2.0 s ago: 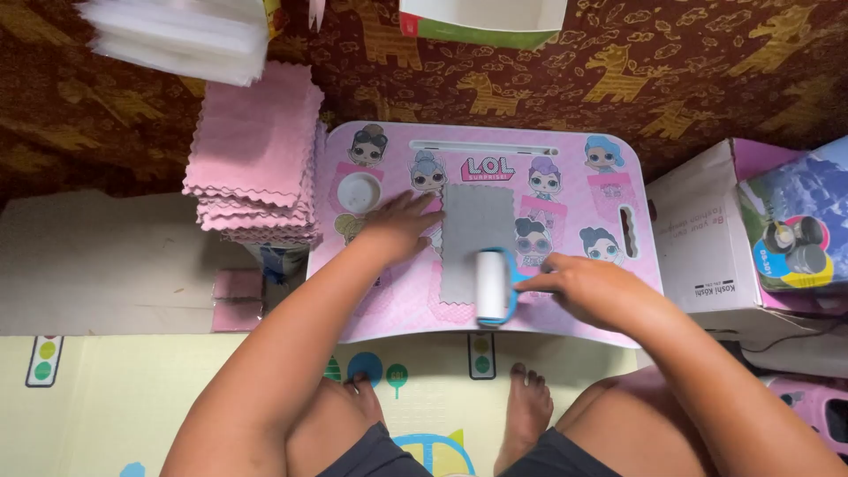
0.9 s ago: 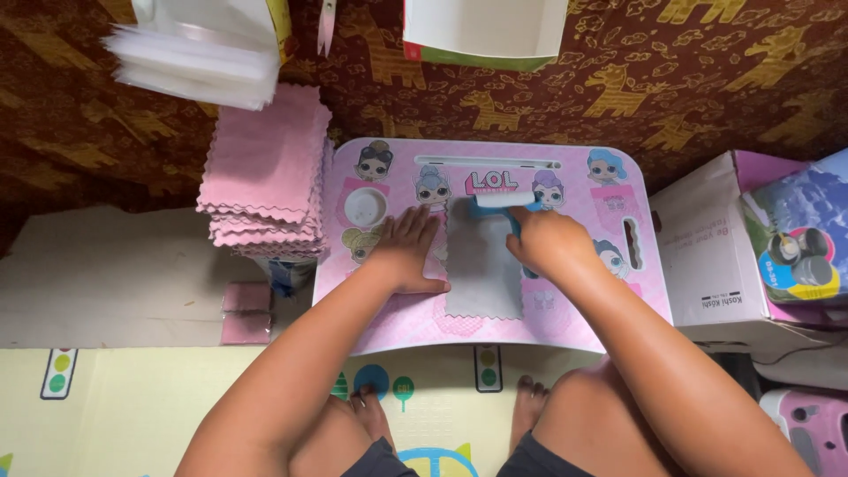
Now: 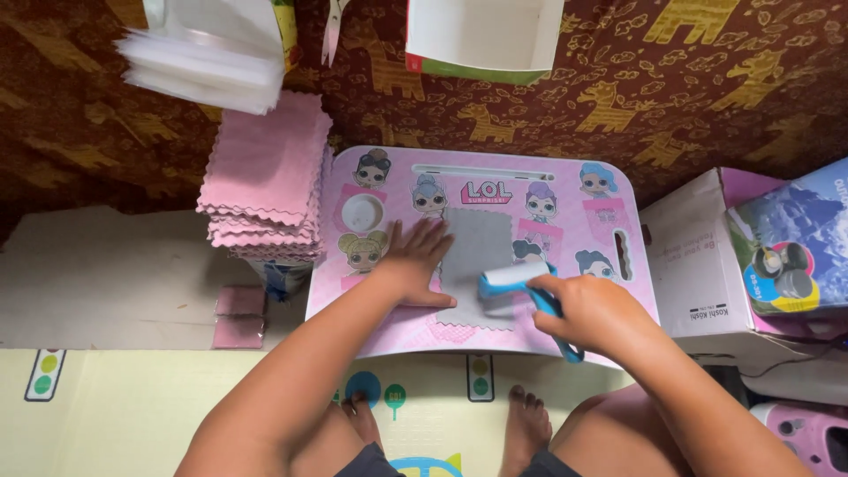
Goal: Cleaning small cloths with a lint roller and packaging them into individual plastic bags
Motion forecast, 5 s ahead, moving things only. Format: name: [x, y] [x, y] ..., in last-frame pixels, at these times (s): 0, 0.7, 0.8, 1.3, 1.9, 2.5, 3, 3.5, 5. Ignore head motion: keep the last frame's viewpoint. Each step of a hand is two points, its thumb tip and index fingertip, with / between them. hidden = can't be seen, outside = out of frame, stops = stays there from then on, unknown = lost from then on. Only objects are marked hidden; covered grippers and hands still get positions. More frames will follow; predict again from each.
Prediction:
blue-handled lint roller: [525, 285] [461, 211] [461, 200] [470, 278] [513, 287] [507, 207] [526, 311] [516, 288] [526, 286]
left hand: [456, 304]/[451, 240] [445, 287]/[417, 219] [442, 290]/[417, 224] [422, 260]/[419, 223] [443, 284]/[433, 229] [436, 285]/[434, 232] [440, 286]/[435, 233] [428, 268]/[438, 234] [439, 292]/[419, 228]
right hand: [543, 316]/[537, 290] [459, 242]/[469, 217] [459, 232]/[466, 210] [468, 298]/[480, 276] [516, 315]/[525, 294] [506, 239]/[515, 218] [551, 337]/[543, 311] [570, 301]/[549, 275] [577, 296]/[558, 276]

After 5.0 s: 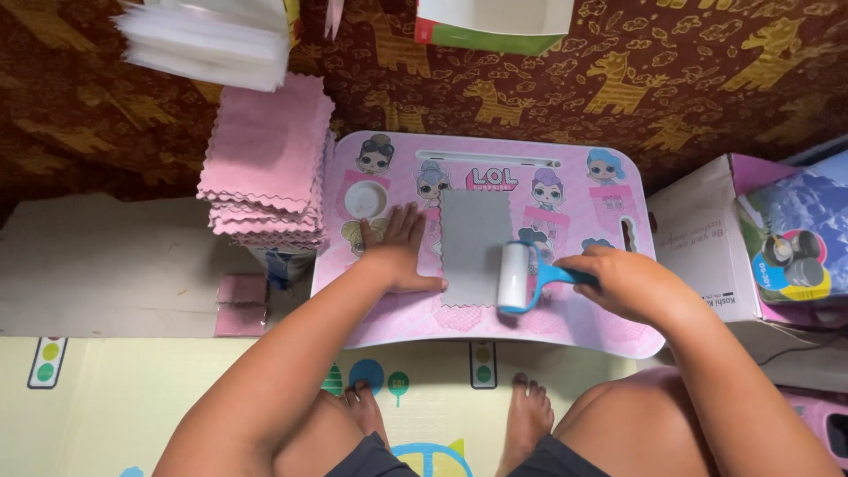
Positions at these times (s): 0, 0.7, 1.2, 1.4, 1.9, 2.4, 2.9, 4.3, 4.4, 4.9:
blue-handled lint roller: [530, 276] [459, 228] [528, 202] [506, 205] [474, 202] [532, 210] [466, 203] [542, 209] [540, 212] [530, 226]
pink and grey zigzag-edged cloth: [476, 248] [476, 248] [476, 248] [476, 248] [476, 248] [476, 248] [476, 248] [461, 228] [466, 231] [477, 238]
left hand: [442, 282]/[422, 217] [440, 294]/[416, 227] [440, 324]/[450, 263] [442, 337]/[450, 285] [439, 336]/[449, 287] [439, 334]/[447, 286] [438, 328]/[447, 288] [423, 264]/[412, 223] [431, 265]/[422, 224] [431, 266]/[423, 217]
right hand: [582, 286]/[562, 266] [506, 236]/[485, 217] [577, 215]/[558, 195] [558, 213]/[533, 194] [521, 210]/[499, 192] [580, 217]/[558, 199] [512, 215]/[493, 193] [587, 221]/[574, 199] [586, 222]/[572, 201] [575, 233]/[554, 213]

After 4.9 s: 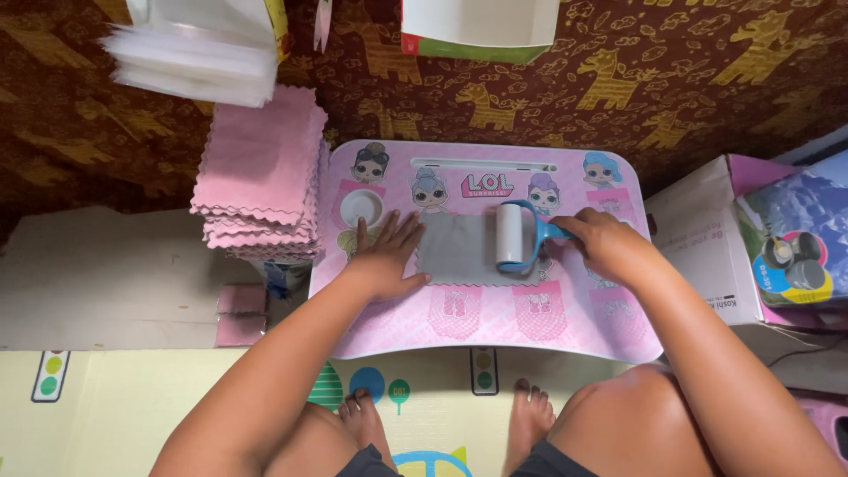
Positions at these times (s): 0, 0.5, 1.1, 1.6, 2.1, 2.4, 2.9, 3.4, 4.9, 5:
blue-handled lint roller: [527, 235] [441, 228] [449, 229] [553, 235] [537, 263] [458, 263] [449, 263] [506, 265] [543, 238] [548, 227]
left hand: [429, 277]/[421, 227] [413, 283]/[400, 223] [417, 283]/[406, 219] [414, 283]/[415, 231] [394, 252]/[408, 223] [391, 248]/[405, 223] [394, 248]/[404, 224] [415, 273]/[415, 225] stops
right hand: [573, 240]/[552, 220] [485, 234]/[465, 215] [495, 230]/[472, 213] [603, 240]/[583, 219] [587, 267]/[564, 246] [505, 267]/[482, 247] [496, 268]/[475, 249] [554, 273]/[531, 252] [593, 249]/[574, 228] [596, 246]/[583, 221]

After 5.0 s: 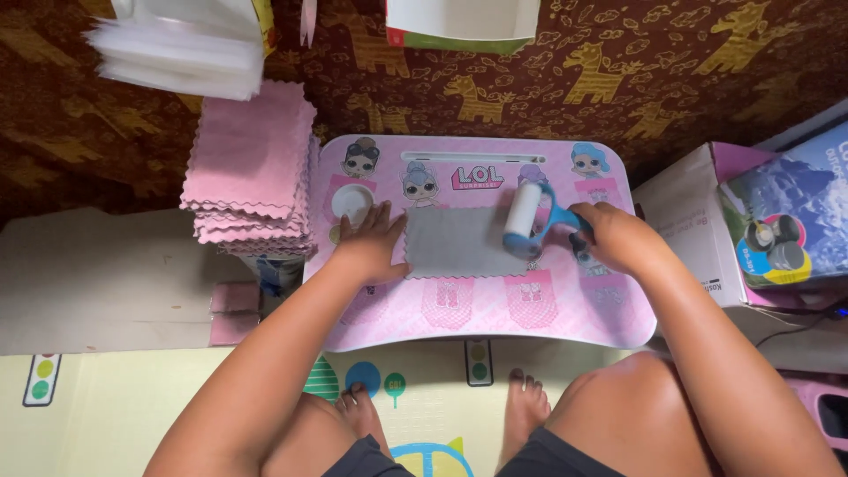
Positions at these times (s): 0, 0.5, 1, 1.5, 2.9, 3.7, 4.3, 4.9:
blue-handled lint roller: [539, 216] [555, 187] stops
pink and grey zigzag-edged cloth: [465, 241] [465, 241] [461, 240] [465, 255] [464, 259] [455, 267] [455, 241] [453, 233]
left hand: [404, 269]/[402, 218] [420, 278]/[422, 251] [431, 301]/[426, 271] [432, 258]/[430, 226] [441, 318]/[441, 287] [433, 285]/[434, 280] [427, 240]/[429, 232] [420, 233]/[422, 228]
right hand: [586, 234]/[573, 210] [566, 227]/[577, 210] [507, 252]/[495, 227] [501, 323]/[493, 310] [507, 298]/[506, 292] [505, 287]/[506, 278] [490, 231]/[483, 219] [499, 228]/[489, 213]

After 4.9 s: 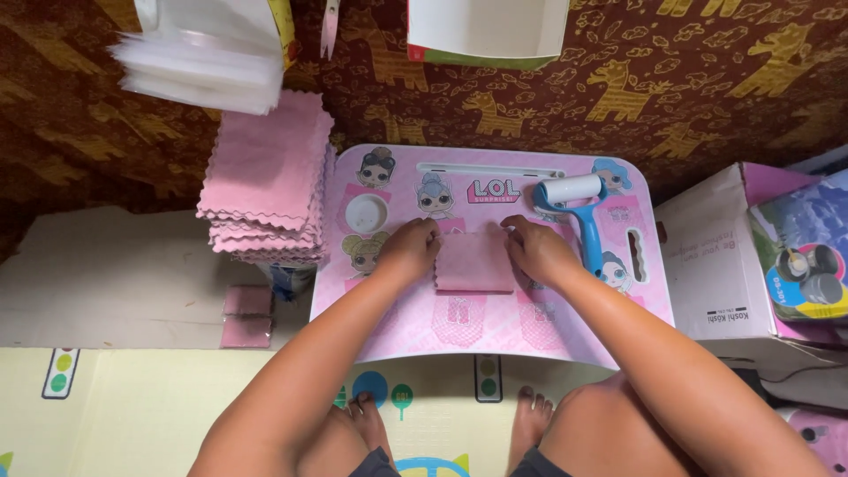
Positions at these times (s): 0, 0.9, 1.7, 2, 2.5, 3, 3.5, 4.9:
blue-handled lint roller: [578, 203] [577, 198] [490, 263] [539, 259] [484, 267] [467, 267] [521, 266] [456, 254]
pink and grey zigzag-edged cloth: [473, 262] [479, 281] stops
left hand: [434, 246]/[437, 241] [425, 254]/[441, 248] [424, 250]/[439, 248] [422, 249]/[438, 247] [412, 248]/[438, 236] [411, 249]/[430, 240] [437, 280]/[437, 241] [410, 256]/[422, 227]
right hand: [516, 245]/[506, 228] [574, 233]/[596, 202] [538, 267]/[512, 261] [585, 267]/[560, 257] [530, 272]/[504, 264] [511, 275]/[487, 268] [565, 277]/[540, 268] [498, 264]/[472, 257]

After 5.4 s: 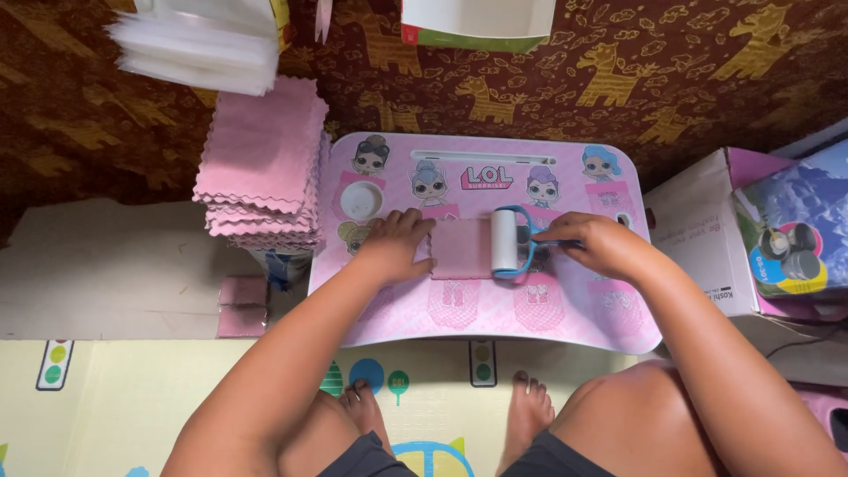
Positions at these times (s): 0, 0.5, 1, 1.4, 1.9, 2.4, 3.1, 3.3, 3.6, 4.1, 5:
blue-handled lint roller: [519, 241] [448, 240] [528, 239] [553, 198] [563, 194] stops
pink and grey zigzag-edged cloth: [465, 249] [465, 249] [465, 249] [465, 249] [465, 249] [468, 260] [465, 271] stops
left hand: [430, 263]/[430, 225] [408, 232]/[419, 212] [427, 250]/[433, 225] [426, 249]/[432, 221] [422, 244]/[437, 223] [421, 255]/[428, 237] [425, 294]/[429, 282] [431, 285]/[430, 281] [424, 294]/[429, 281] [434, 278]/[434, 279] [441, 257]/[444, 249]
right hand: [562, 250]/[537, 240] [489, 252]/[468, 244] [571, 250]/[546, 236] [575, 229]/[570, 202] [557, 231]/[571, 205] [492, 295]/[482, 271] [493, 306]/[490, 288] [492, 310]/[492, 292] [487, 308]/[489, 289] [485, 295]/[489, 289] [499, 255]/[492, 236]

